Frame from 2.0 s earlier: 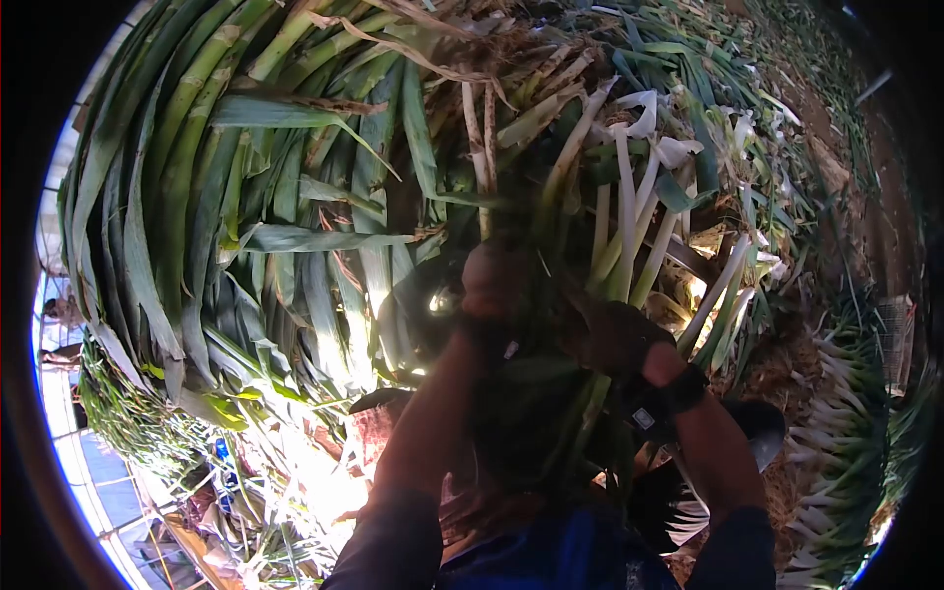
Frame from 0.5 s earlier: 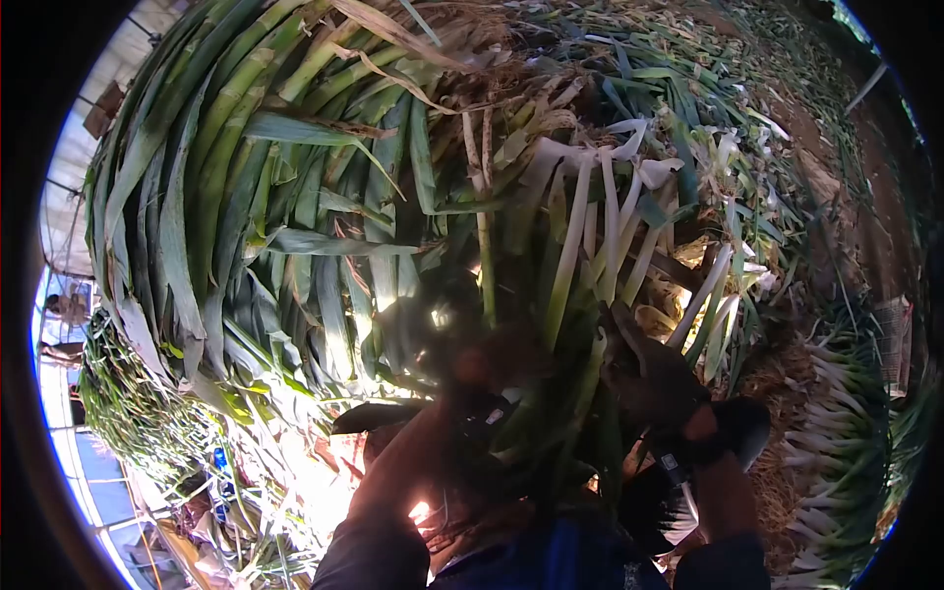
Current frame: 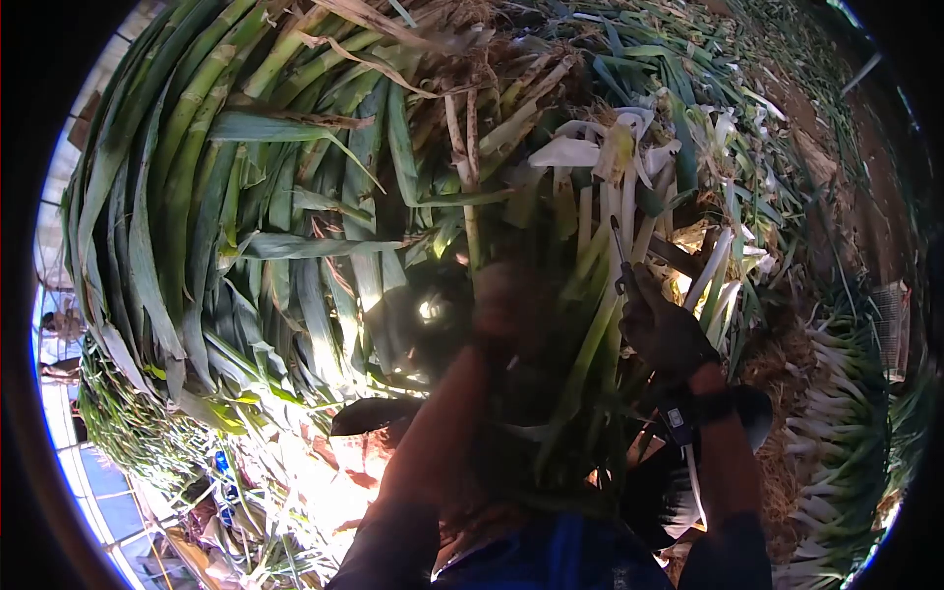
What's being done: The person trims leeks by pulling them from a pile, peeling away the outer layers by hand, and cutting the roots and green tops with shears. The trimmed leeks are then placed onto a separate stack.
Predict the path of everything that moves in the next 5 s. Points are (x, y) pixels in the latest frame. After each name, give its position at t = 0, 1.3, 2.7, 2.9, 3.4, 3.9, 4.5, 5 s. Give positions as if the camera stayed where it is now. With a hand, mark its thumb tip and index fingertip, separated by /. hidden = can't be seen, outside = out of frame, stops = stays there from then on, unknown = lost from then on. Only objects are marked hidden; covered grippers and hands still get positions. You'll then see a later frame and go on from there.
thin metal-tipped trimming tool with hose: (627, 276) (549, 274) (513, 303) (510, 305) (464, 152) (497, 222) (545, 267) (506, 299)
slender pale leek: (469, 206) (474, 197) (458, 211) (461, 215) (455, 206) (481, 210) (559, 241) (559, 241)
thin leek with tan skin: (474, 145) (474, 145) (474, 145) (474, 145) (474, 145) (474, 145) (472, 196) (472, 202)
left hand: (509, 271)/(503, 279) (492, 269)/(474, 266) (479, 289)/(477, 280) (481, 285)/(476, 280) (485, 273)/(471, 264) (506, 309)/(500, 293) (480, 261)/(473, 259) (478, 271)/(471, 264)
right hand: (629, 326)/(639, 266) (573, 336)/(572, 265) (545, 358)/(527, 295) (534, 353)/(520, 295) (471, 186)/(468, 148) (520, 265)/(502, 205) (557, 325)/(556, 263) (527, 351)/(512, 300)

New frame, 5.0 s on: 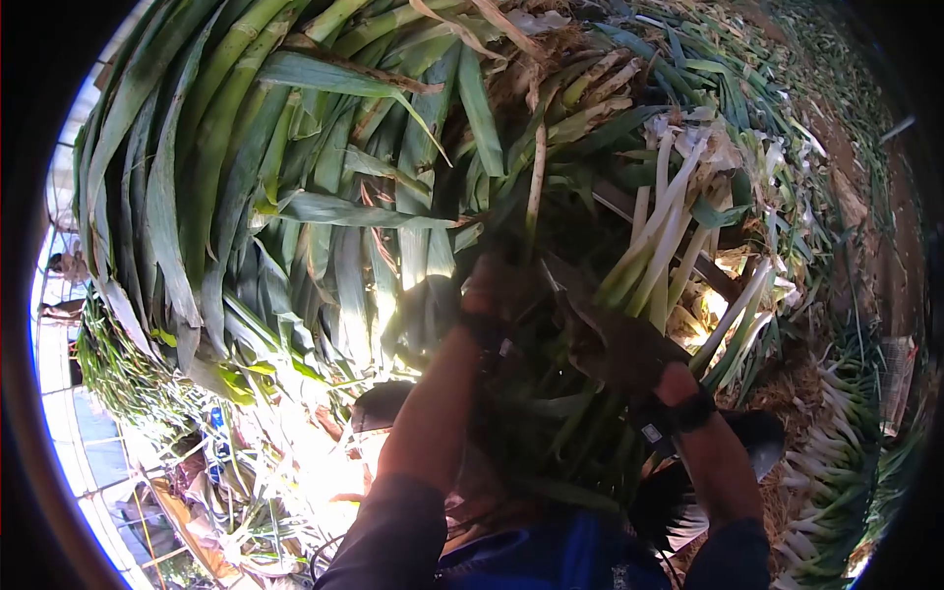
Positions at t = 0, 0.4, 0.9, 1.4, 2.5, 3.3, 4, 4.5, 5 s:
thin metal-tipped trimming tool with hose: (563, 299) (564, 198) (564, 243) (543, 120) (575, 356) (632, 272) (604, 219) (674, 216) (637, 271)
thin leek with tan skin: (535, 192) (536, 203) (532, 195) (533, 195) (532, 213) (597, 251) (591, 198) (607, 262) (607, 262)
left hand: (526, 263)/(519, 254) (519, 275)/(524, 263) (529, 284)/(533, 268) (531, 272)/(536, 266) (537, 299)/(536, 288) (599, 339)/(602, 328) (603, 282)/(605, 260) (535, 224)/(529, 198) (483, 262)/(476, 220)
right hand: (578, 356)/(569, 301) (572, 244)/(573, 189) (579, 291)/(578, 230) (556, 154)/(558, 140) (596, 406)/(584, 347) (625, 337)/(635, 267) (611, 269)/(613, 210) (670, 268)/(685, 208) (649, 330)/(651, 265)

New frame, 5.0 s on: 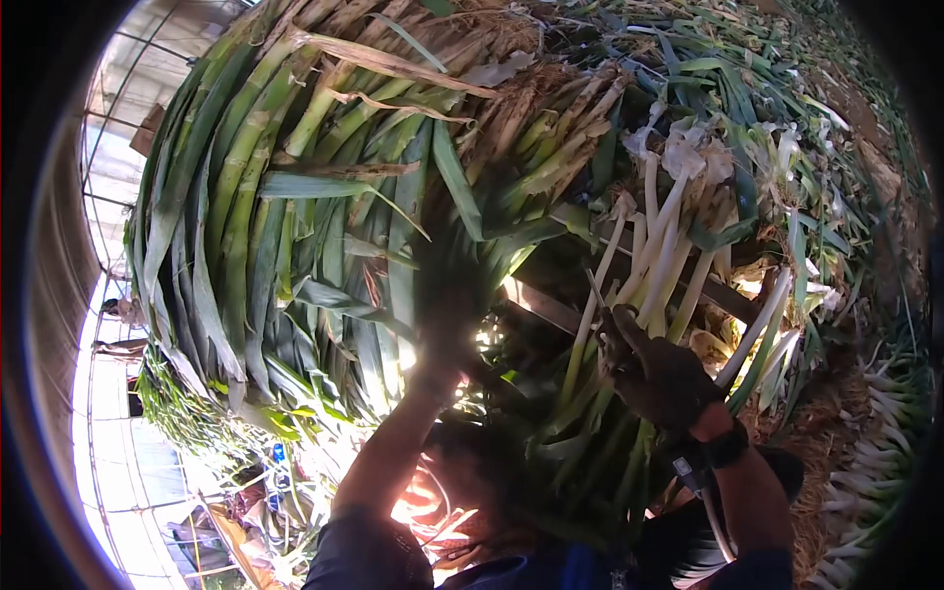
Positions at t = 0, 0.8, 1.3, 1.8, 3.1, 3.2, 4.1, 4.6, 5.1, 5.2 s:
thin metal-tipped trimming tool with hose: (606, 317) (570, 331) (619, 361) (622, 354) (578, 339) (579, 339) (586, 341) (618, 329) (632, 344) (625, 381)
bunch of untrimmed leeks: (519, 199) (505, 244) (515, 252) (502, 263) (477, 289) (477, 287) (507, 311) (533, 372) (520, 423) (511, 444)
left hand: (481, 317)/(469, 280) (470, 336)/(471, 331) (471, 348)/(464, 339) (485, 350)/(476, 329) (441, 380)/(441, 371) (439, 380)/(440, 369) (491, 400)/(478, 385) (515, 474)/(507, 469) (471, 493)/(464, 490) (465, 493)/(459, 484)
right hand: (622, 375)/(622, 309) (595, 402)/(590, 330) (640, 432)/(643, 353) (652, 433)/(648, 365) (609, 406)/(595, 334) (611, 407)/(598, 335) (609, 403)/(604, 332) (630, 386)/(634, 314) (628, 405)/(645, 336) (624, 420)/(636, 360)

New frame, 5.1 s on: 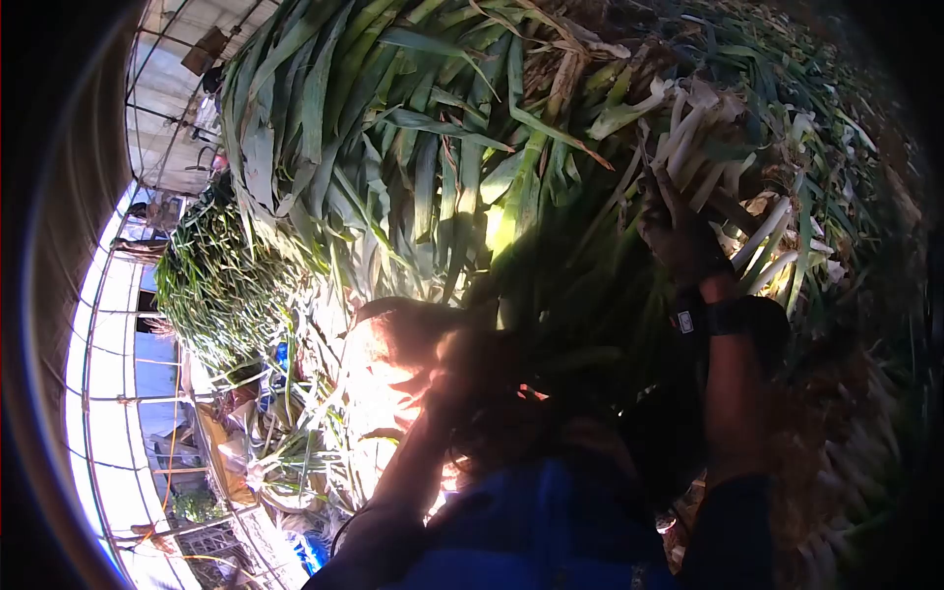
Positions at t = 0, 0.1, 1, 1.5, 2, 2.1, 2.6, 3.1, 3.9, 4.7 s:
thin metal-tipped trimming tool with hose: (647, 174) (641, 203) (573, 173) (549, 164) (570, 82) (570, 68) (578, 126) (627, 141) (593, 96) (611, 156)
bunch of untrimmed leeks: (553, 214) (549, 201) (542, 100) (542, 100) hidden hidden hidden hidden hidden hidden
thick green and white leek: hidden hidden (557, 115) (551, 128) (565, 136) (564, 134) (569, 126) (630, 187) (653, 197) (661, 173)
loose green leek leaves: hidden hidden hidden hidden hidden hidden hidden (529, 115) (529, 115) (541, 99)
left hand: (486, 325)/(479, 322) (485, 305)/(481, 298) (536, 168)/(535, 155) (532, 160)/(527, 161) (542, 174)/(535, 163) (545, 173)/(535, 164) (549, 160)/(549, 154) (616, 236)/(606, 217) (629, 277)/(623, 247) (568, 108)/(542, 78)
right hand: (643, 225)/(658, 175) (639, 240)/(650, 187) (586, 220)/(591, 166) (555, 207)/(559, 159) (571, 101)/(578, 74) (571, 87)/(579, 66) (587, 162)/(587, 119) (638, 184)/(637, 131) (604, 117)/(598, 91) (622, 207)/(627, 155)

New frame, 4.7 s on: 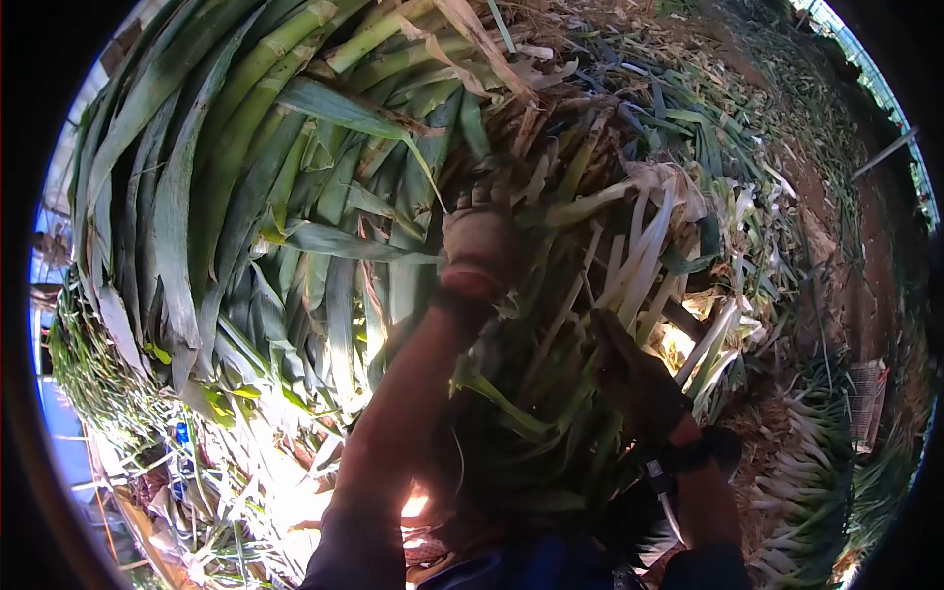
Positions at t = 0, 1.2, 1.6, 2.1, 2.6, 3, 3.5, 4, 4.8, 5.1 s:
thin metal-tipped trimming tool with hose: (594, 310) (618, 332) (621, 316) (589, 233) (602, 152) (604, 166) (643, 343) (655, 208) (659, 272) (609, 275)
loose green leek leaves: (494, 199) (617, 105) (682, 91) hidden hidden hidden hidden hidden hidden hidden
leek with yellow-green stem: (572, 177) (572, 177) (567, 200) (570, 186) (571, 185) (575, 181) (624, 263) (629, 280) (623, 305) hidden
left hand: (540, 230)/(507, 179) outside (539, 232)/(527, 223) (539, 250)/(534, 236) (548, 249)/(539, 227) (560, 244)/(546, 234) (608, 347)/(591, 326) (615, 377)/(593, 350) (655, 419)/(663, 375) (484, 249)/(476, 245)
right hand: (605, 377)/(614, 312) (610, 393)/(628, 332) (613, 374)/(628, 318) (584, 276)/(595, 227) (597, 170)/(605, 149) (600, 198)/(608, 162) (654, 398)/(665, 336) (651, 241)/(659, 208) (659, 328)/(669, 269) (613, 338)/(627, 273)

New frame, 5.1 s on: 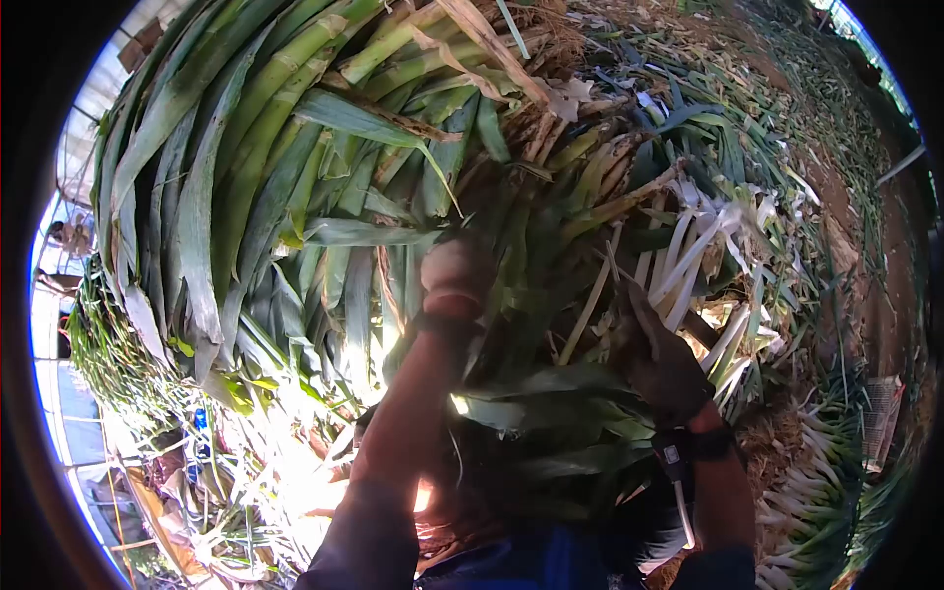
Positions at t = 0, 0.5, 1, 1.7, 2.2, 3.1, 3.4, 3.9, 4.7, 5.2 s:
thin metal-tipped trimming tool with hose: (619, 285) (543, 288) (555, 173) (554, 257) (563, 156) (673, 338) (633, 341) (606, 317) (540, 214) (533, 223)
thick leek with broad leaves: (494, 221) (505, 223) (515, 216) (526, 221) (526, 221) (647, 339) stops
small green leek: hidden hidden hidden hidden hidden (527, 203) (526, 208) (535, 34) stops
green leek with dry brown base: hidden hidden hidden hidden hidden hidden (566, 171) (527, 194) (516, 194) (520, 186)
left hand: (499, 254)/(491, 249) (512, 261)/(492, 248) (497, 259)/(503, 252) (532, 271)/(505, 262) (530, 264)/(506, 259) (565, 292)/(555, 271) (529, 261)/(517, 258) (521, 201)/(516, 192) (523, 241)/(507, 234) (525, 229)/(508, 235)
right hand: (621, 348)/(637, 283) (547, 343)/(550, 280) (550, 198)/(562, 163) (560, 310)/(564, 248) (556, 190)/(569, 153) (665, 402)/(686, 340) (633, 408)/(647, 345) (620, 377)/(632, 308) (542, 255)/(545, 211) (534, 267)/(541, 218)

